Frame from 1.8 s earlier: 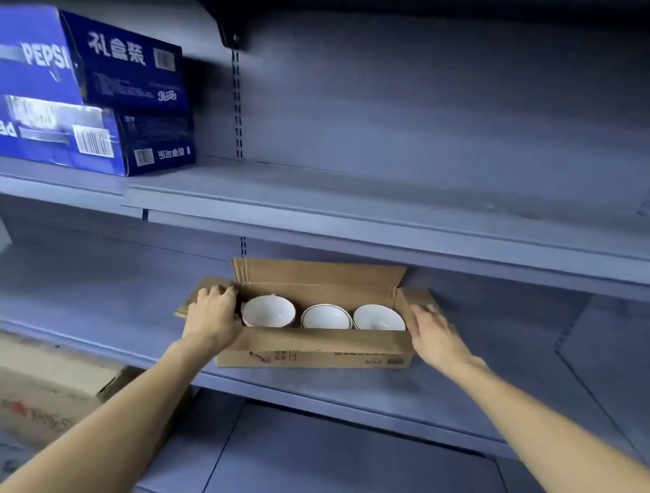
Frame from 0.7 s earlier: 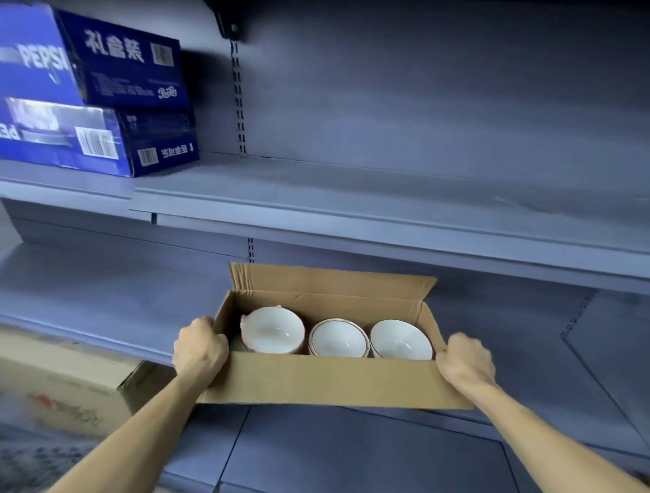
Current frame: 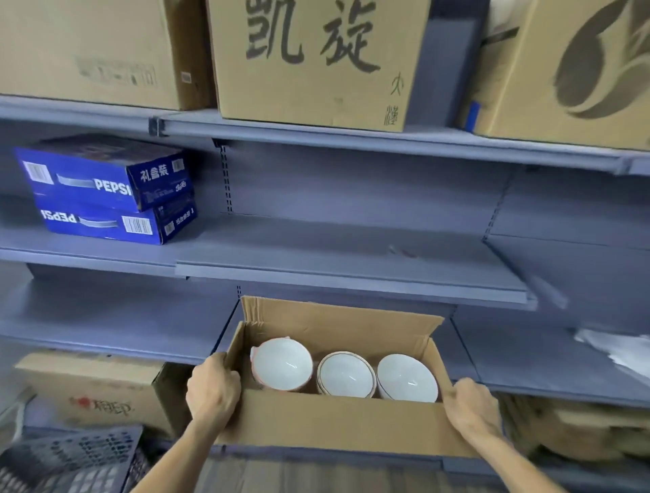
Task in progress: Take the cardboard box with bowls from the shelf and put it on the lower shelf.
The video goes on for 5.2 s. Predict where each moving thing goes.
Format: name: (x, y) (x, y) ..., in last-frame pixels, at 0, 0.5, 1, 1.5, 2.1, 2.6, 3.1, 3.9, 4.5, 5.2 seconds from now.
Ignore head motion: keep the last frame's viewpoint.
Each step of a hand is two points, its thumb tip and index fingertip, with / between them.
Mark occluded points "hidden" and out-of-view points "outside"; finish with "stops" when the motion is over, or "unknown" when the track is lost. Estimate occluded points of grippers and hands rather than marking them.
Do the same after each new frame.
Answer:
open cardboard box with bowls: (340, 379) (497, 375) outside outside outside outside outside (636, 312) (599, 319) (576, 346)
left hand: (225, 376)/(232, 367) (340, 315)/(351, 315) (524, 347)/(544, 359) (629, 372)/(649, 387) outside outside (587, 284)/(595, 285) (551, 308)/(543, 302) (529, 320)/(522, 311) (510, 344)/(506, 337)
right hand: (455, 393)/(454, 403) outside outside unknown

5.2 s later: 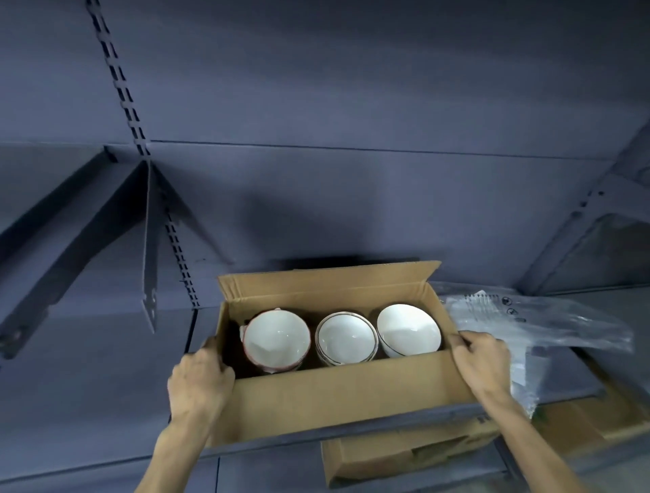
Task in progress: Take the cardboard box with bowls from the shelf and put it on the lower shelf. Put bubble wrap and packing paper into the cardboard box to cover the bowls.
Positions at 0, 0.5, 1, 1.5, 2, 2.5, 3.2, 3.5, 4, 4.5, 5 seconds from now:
open cardboard box with bowls: (337, 352) (342, 358) (341, 357) (339, 358) (340, 358) (342, 360) (353, 353) stops
large clear printed plastic bag: (543, 320) (543, 320) (543, 320) (543, 320) (543, 320) (543, 320) (540, 334) (572, 315) (618, 267) (473, 268) (363, 302)
left hand: (215, 369)/(218, 352) (218, 371)/(221, 358) (219, 370)/(222, 356) (217, 372)/(221, 357) (217, 374)/(220, 356) (218, 369)/(216, 355) (395, 306)/(395, 293) (394, 314)/(401, 297) (442, 310)/(422, 259) (424, 284)/(393, 240) (304, 327)/(294, 313)
right hand: (457, 338)/(456, 356) (454, 350)/(457, 373) (455, 352)/(462, 376) (456, 351)/(462, 376) (456, 353)/(470, 376) (455, 353)/(474, 371) (498, 337)/(497, 321) (510, 311)/(499, 310) (558, 249)/(554, 240) (472, 260)/(462, 248) (425, 308)/(414, 297)

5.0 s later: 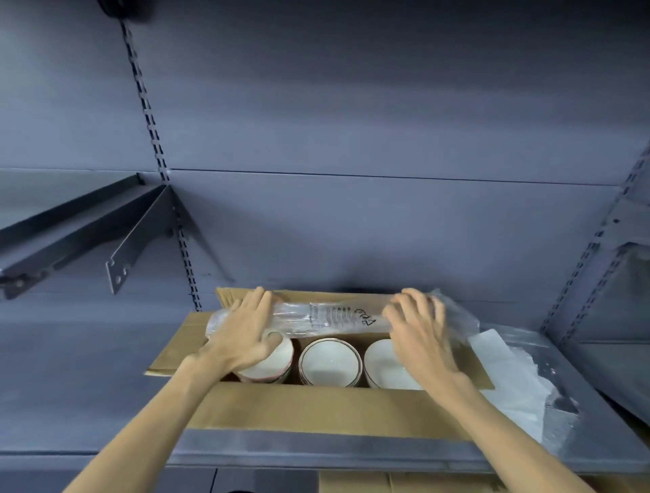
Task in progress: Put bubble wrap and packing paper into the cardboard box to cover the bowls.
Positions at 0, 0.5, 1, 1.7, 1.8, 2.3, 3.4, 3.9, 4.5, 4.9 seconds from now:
large clear printed plastic bag: (340, 317) (332, 324) (329, 327) (325, 339) (326, 338) (326, 339) (310, 340) stops
small clear plastic wrap: (518, 341) (518, 341) (518, 341) (518, 341) (518, 341) (518, 341) (518, 341) (518, 341) (494, 330) (499, 287)
left hand: (274, 333)/(267, 318) (231, 333)/(254, 320) (266, 313)/(252, 330) (270, 310)/(263, 334) (269, 314)/(262, 332) (263, 317)/(263, 325) (461, 338)/(466, 331) (509, 371)/(515, 360) (447, 327)/(449, 320) (465, 275)/(473, 276)
right hand: (409, 331)/(395, 317) (413, 340)/(385, 319) (387, 331)/(391, 335) (372, 327)/(382, 351) (378, 324)/(391, 342) (379, 332)/(381, 332) (540, 363)/(537, 364) (580, 396)/(572, 377) (540, 350)/(529, 332) (545, 327)/(542, 313)

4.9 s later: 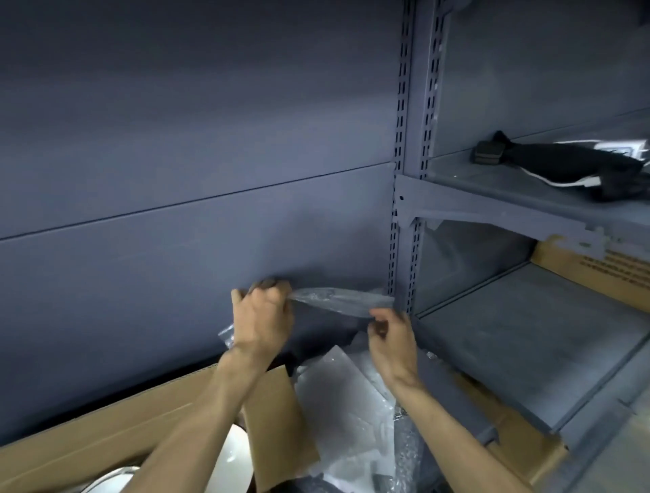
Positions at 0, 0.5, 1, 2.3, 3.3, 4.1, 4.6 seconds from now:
small clear plastic wrap: (320, 301) (133, 365) outside hidden hidden hidden hidden
white packing paper sheet: hidden hidden hidden hidden (358, 413) (283, 318) outside
left hand: (274, 306)/(284, 303) (57, 348)/(94, 327) outside outside (295, 401)/(307, 380) (279, 361)/(275, 321) outside
right hand: (373, 330)/(367, 314) (171, 376)/(198, 308) (134, 482)/(105, 482) outside (395, 406)/(393, 400) (319, 351)/(332, 358) outside

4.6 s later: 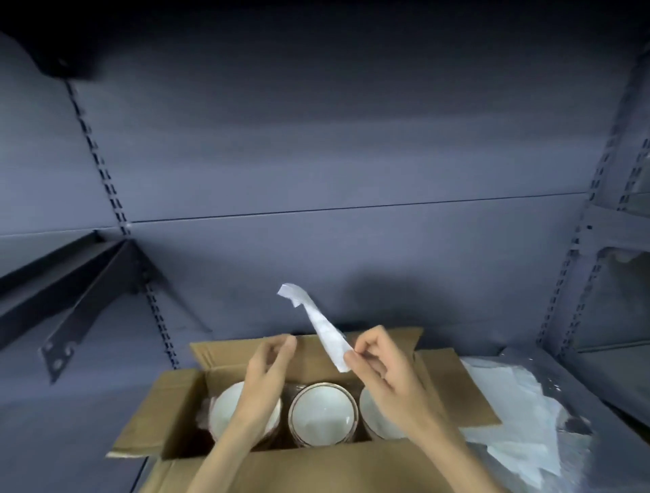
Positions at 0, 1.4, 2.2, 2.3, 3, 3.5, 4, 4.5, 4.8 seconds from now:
white packing paper sheet: (320, 323) (256, 359) (258, 370) (255, 369) (257, 367) (250, 383) (252, 375) stops
left hand: (291, 339)/(293, 339) (220, 360)/(210, 367) (207, 378)/(213, 372) (201, 378)/(207, 369) (220, 379)/(211, 385) (200, 385)/(205, 383) (203, 386)/(209, 381) (207, 387)/(211, 379) (204, 368)/(209, 349)
right hand: (349, 356)/(359, 360) (298, 363)/(299, 374) (291, 368)/(285, 367) (291, 366)/(285, 363) (292, 372)/(305, 383) (285, 376)/(284, 372) (288, 368)/(289, 367) (287, 367)/(288, 367) (314, 366)/(303, 358)

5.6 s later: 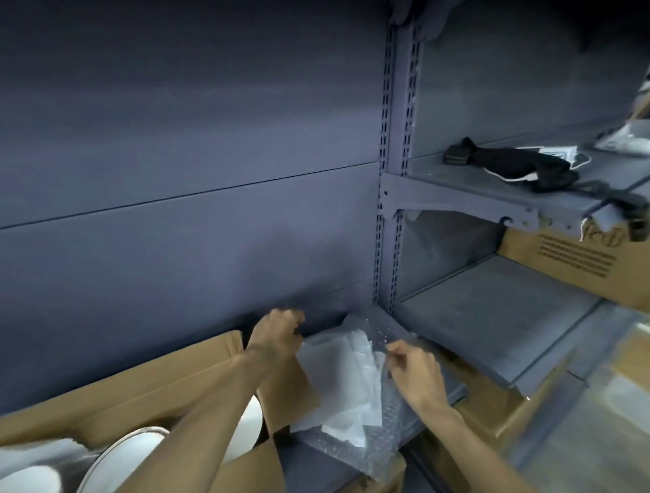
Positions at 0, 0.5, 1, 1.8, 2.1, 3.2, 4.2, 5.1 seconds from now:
white packing paper sheet: (327, 378) (327, 378) (319, 357) (95, 334) outside (94, 427) (100, 429) (113, 423)
white packing paper sheet: (357, 374) (363, 369) (344, 362) (232, 285) (199, 307) (198, 371) (198, 380) (193, 372)
left hand: (292, 334)/(300, 322) (303, 360)/(296, 340) (302, 318)/(321, 312) (10, 326)/(53, 301) outside (63, 413)/(70, 409) (68, 423)/(74, 405) (48, 442)/(47, 441)
right hand: (394, 361)/(386, 350) (376, 351)/(369, 345) (370, 350)/(363, 345) (261, 306)/(263, 297) (224, 336)/(230, 333) (236, 360)/(218, 353) (220, 373)/(216, 367) (176, 401)/(186, 407)

